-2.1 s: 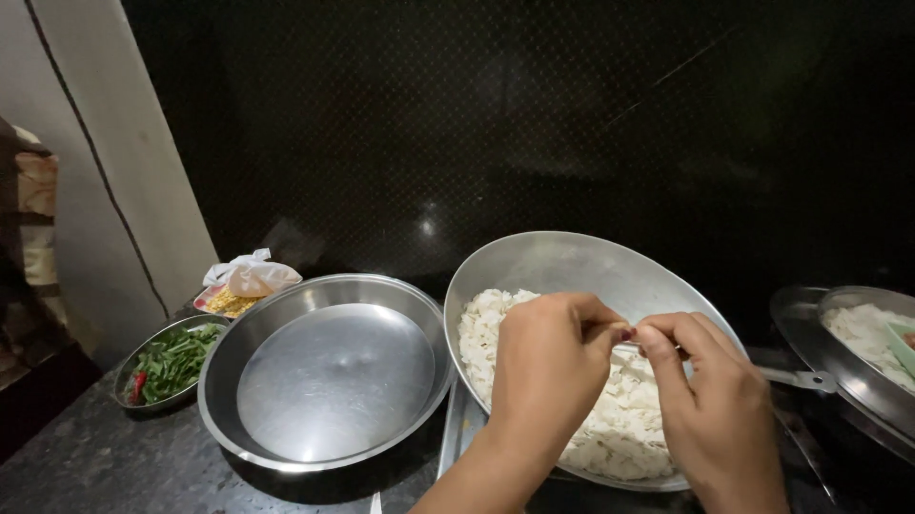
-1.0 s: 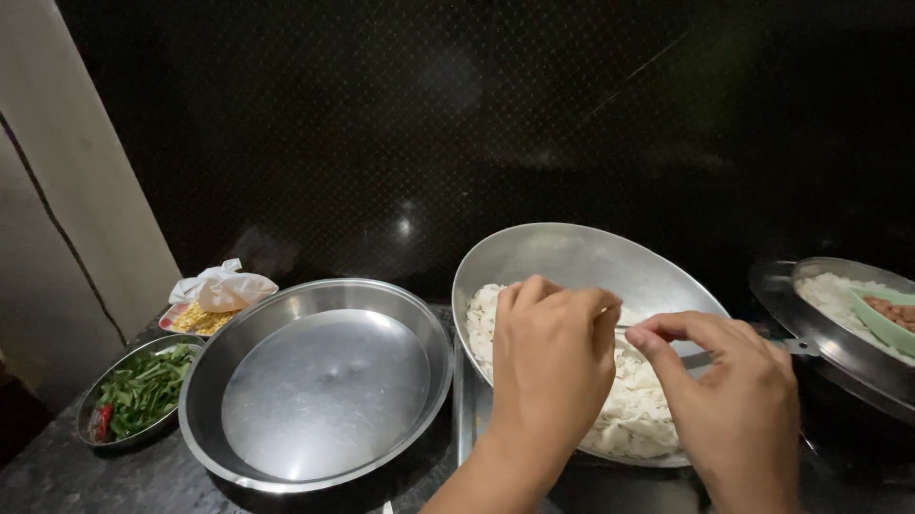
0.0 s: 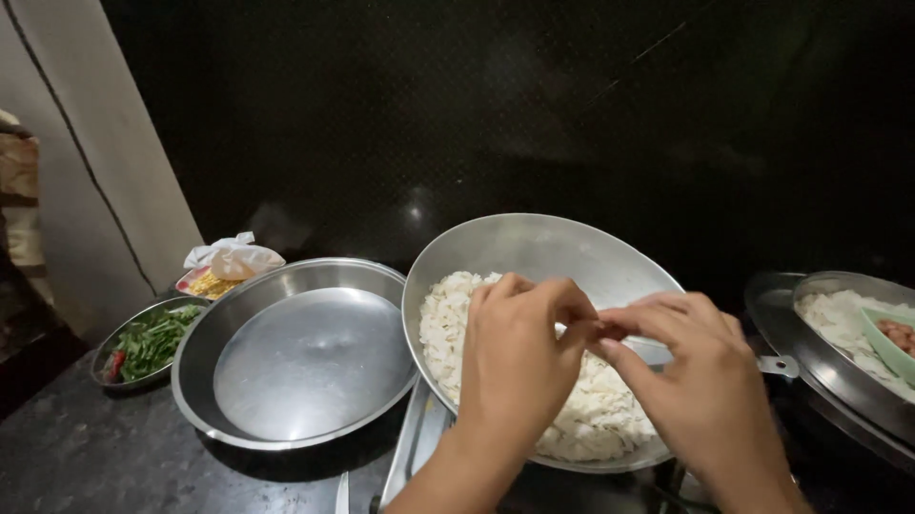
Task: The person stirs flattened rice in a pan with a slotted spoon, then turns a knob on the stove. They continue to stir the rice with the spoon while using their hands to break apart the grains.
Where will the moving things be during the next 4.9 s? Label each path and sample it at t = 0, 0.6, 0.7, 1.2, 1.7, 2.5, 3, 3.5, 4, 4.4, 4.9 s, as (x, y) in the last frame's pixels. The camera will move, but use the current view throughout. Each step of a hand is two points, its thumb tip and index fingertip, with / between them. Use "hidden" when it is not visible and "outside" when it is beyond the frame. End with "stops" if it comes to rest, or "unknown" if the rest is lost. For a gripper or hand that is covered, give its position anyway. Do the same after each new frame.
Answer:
metal slotted spoon: (646, 347) (613, 346) (617, 341) (686, 245) (627, 310) (688, 334) (649, 272) (710, 249) (557, 276) (662, 246) (661, 269)
left hand: (594, 326)/(583, 321) (513, 300)/(500, 244) (513, 290)/(493, 238) (496, 281)/(485, 246) (499, 281)/(491, 253) (516, 270)/(504, 266) (506, 265)/(501, 269) (503, 266)/(499, 273) (484, 262)/(474, 269) (479, 260)/(472, 268) (500, 263)/(491, 273)
right hand: (600, 343)/(605, 320) (616, 357)/(608, 336) (617, 353)/(605, 335) (670, 259)/(649, 249) (615, 307)/(621, 324) (705, 342)/(692, 333) (650, 283)/(649, 292) (723, 269)/(706, 256) (581, 271)/(560, 265) (680, 250)/(660, 253) (666, 274)/(646, 271)

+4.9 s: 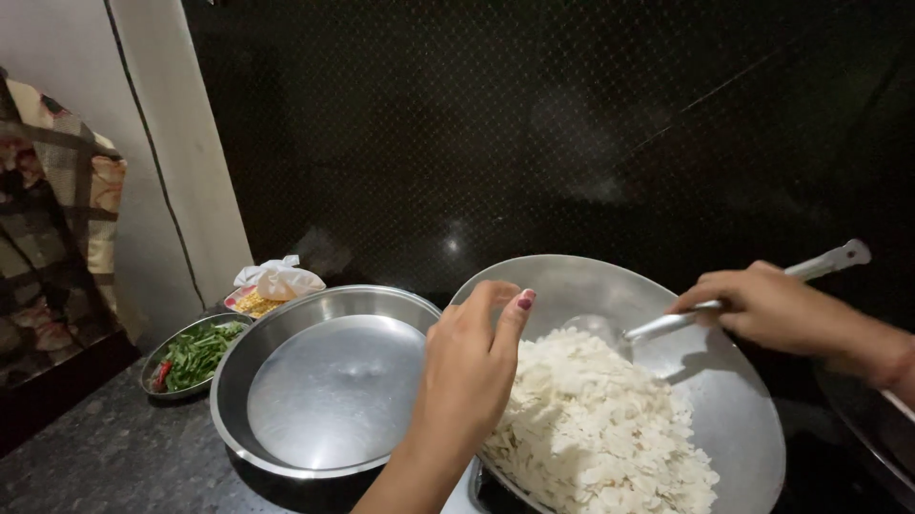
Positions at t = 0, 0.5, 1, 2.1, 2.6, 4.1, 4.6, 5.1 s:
metal slotted spoon: (701, 311) (717, 351) (683, 339) (653, 383) (666, 340) (692, 302) (696, 354) (672, 342)
left hand: (524, 295)/(516, 304) (545, 316)/(516, 297) (540, 326)/(516, 305) (535, 325)/(520, 305) (536, 286)/(526, 313) (521, 282)/(515, 319) (517, 279)/(514, 317) (512, 280)/(513, 306)
right hand: (705, 317)/(683, 312) (718, 356)/(707, 350) (690, 339)/(703, 362) (667, 390)/(680, 408) (697, 351)/(664, 334) (732, 316)/(691, 302) (699, 367)/(676, 350) (671, 345)/(677, 362)

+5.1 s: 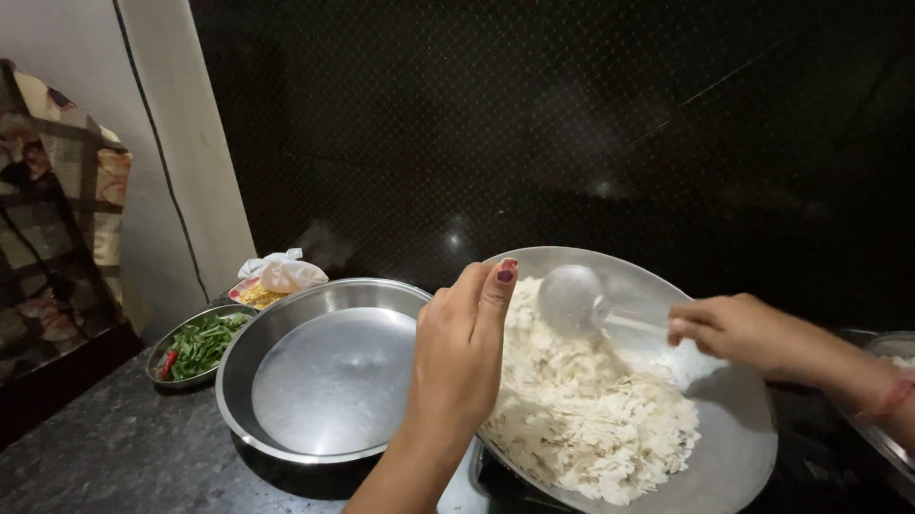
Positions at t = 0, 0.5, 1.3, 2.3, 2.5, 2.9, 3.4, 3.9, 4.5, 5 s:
metal slotted spoon: (666, 333) (753, 297) (646, 369) (680, 271) (608, 288) (717, 296) (706, 252) (695, 355) (687, 317) (774, 324)
left hand: (508, 266)/(509, 293) (516, 264)/(513, 309) (521, 265)/(506, 327) (501, 256)/(495, 312) (488, 254)/(489, 304) (493, 254)/(492, 309) (498, 255)/(497, 312) (505, 259)/(508, 292) (504, 259)/(508, 290) (515, 263)/(500, 323)
right hand: (665, 335)/(670, 352) (754, 319)/(740, 299) (661, 375)/(661, 386) (684, 287)/(660, 271) (634, 287)/(607, 284) (745, 288)/(708, 303) (693, 263)/(677, 264) (693, 364)/(677, 355) (692, 314)/(698, 339) (797, 329)/(779, 321)

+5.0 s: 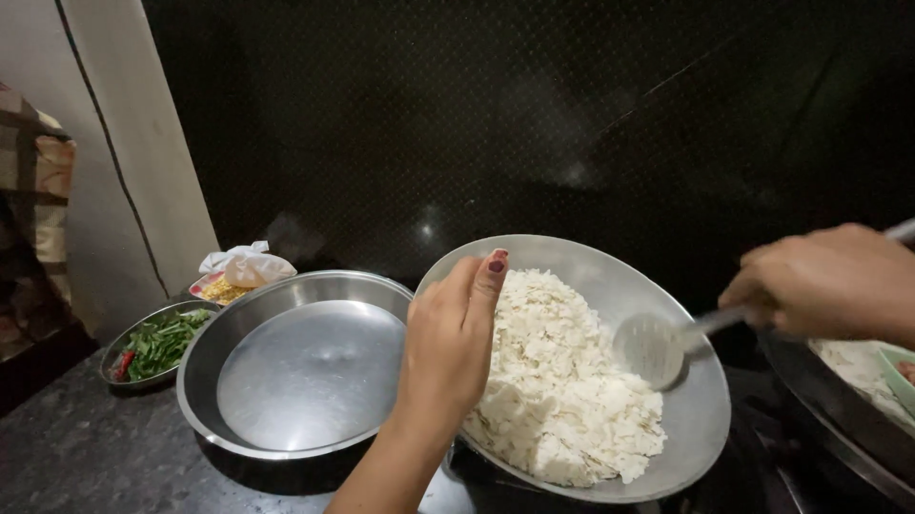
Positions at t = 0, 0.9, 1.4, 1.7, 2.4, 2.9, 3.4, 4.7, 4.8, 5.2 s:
metal slotted spoon: (743, 311) (675, 303) (640, 295) (625, 327) (635, 338) stops
left hand: (497, 255)/(483, 316) (492, 251)/(487, 294) (497, 258)/(485, 314) (489, 260)/(473, 317) (584, 332)/(571, 337) (598, 338)/(598, 338) (596, 327)/(597, 333) (597, 349)/(584, 358) (597, 354)/(584, 361) (594, 345)/(594, 361)
right hand: (764, 315)/(748, 308) (672, 317)/(667, 318) (655, 314)/(639, 302) (620, 329)/(604, 316) (584, 333)/(589, 321) (603, 353)/(601, 339) (602, 343)/(603, 325) (613, 372)/(605, 352) (609, 376)/(597, 352) (617, 365)/(608, 355)

